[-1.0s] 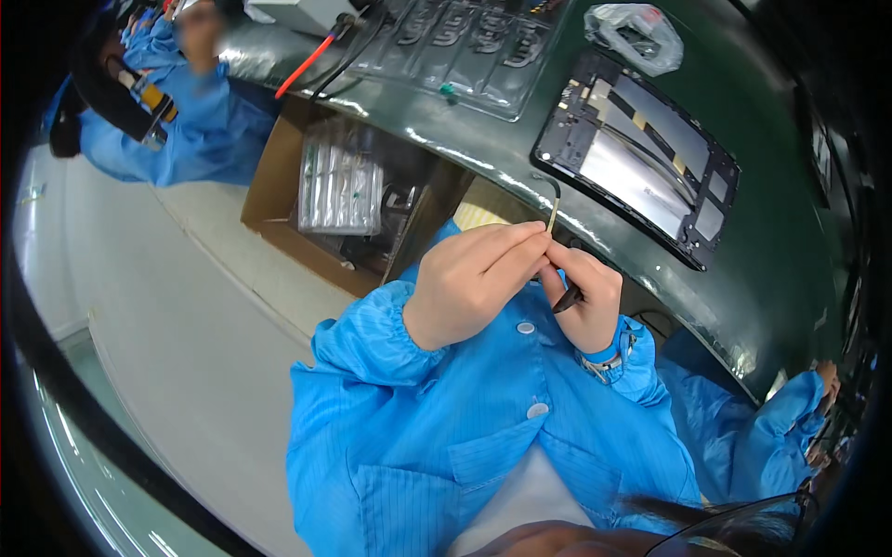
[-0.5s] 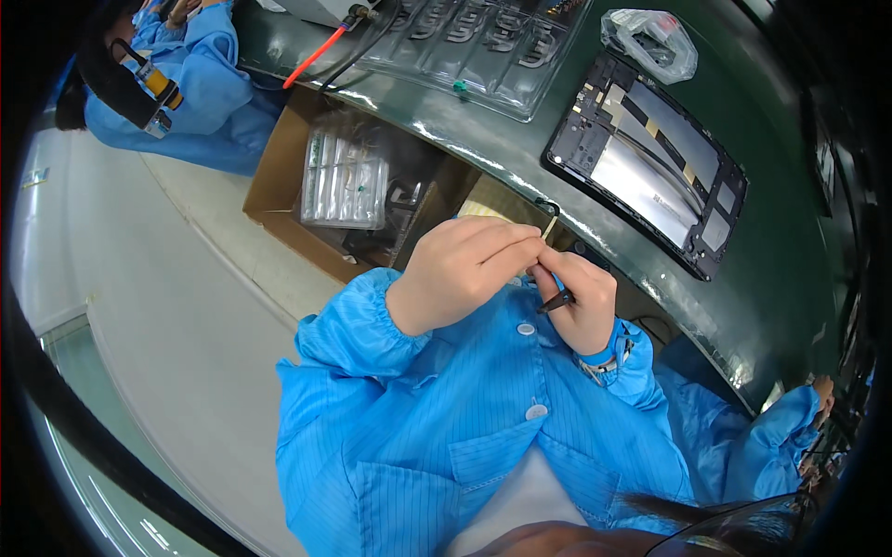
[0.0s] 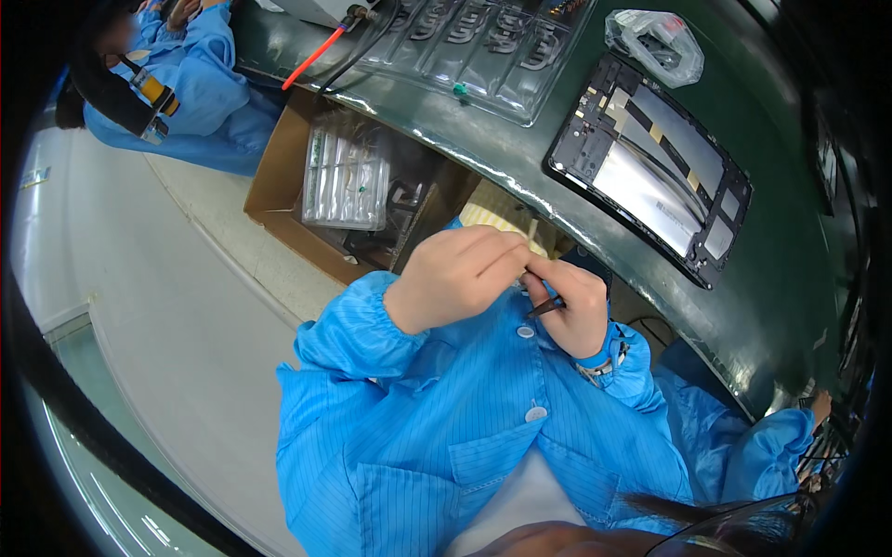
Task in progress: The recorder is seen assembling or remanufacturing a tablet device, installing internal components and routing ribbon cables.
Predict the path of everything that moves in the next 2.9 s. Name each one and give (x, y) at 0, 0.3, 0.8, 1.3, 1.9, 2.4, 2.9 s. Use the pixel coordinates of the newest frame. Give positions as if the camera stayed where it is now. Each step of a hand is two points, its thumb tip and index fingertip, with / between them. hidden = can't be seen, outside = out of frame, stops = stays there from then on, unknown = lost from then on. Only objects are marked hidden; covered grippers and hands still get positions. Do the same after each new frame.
thin black ribbon cable: (530, 244) (499, 250) (517, 238) (556, 229) (546, 229) (551, 226) (604, 262)
black tweezers: (548, 306) (529, 305) (557, 285) (599, 278) (615, 273) (594, 308) (662, 319)
left hand: (503, 265)/(516, 248) (328, 179)/(328, 168) (437, 186)/(438, 149) (535, 227)/(545, 204) (543, 235)/(543, 196) (535, 220)/(541, 205) (445, 91)/(451, 80)
right hand: (529, 279)/(525, 259) (521, 294)/(508, 262) (517, 277)/(511, 259) (557, 278)/(564, 230) (549, 248)/(553, 228) (546, 255)/(557, 238) (614, 269)/(627, 259)

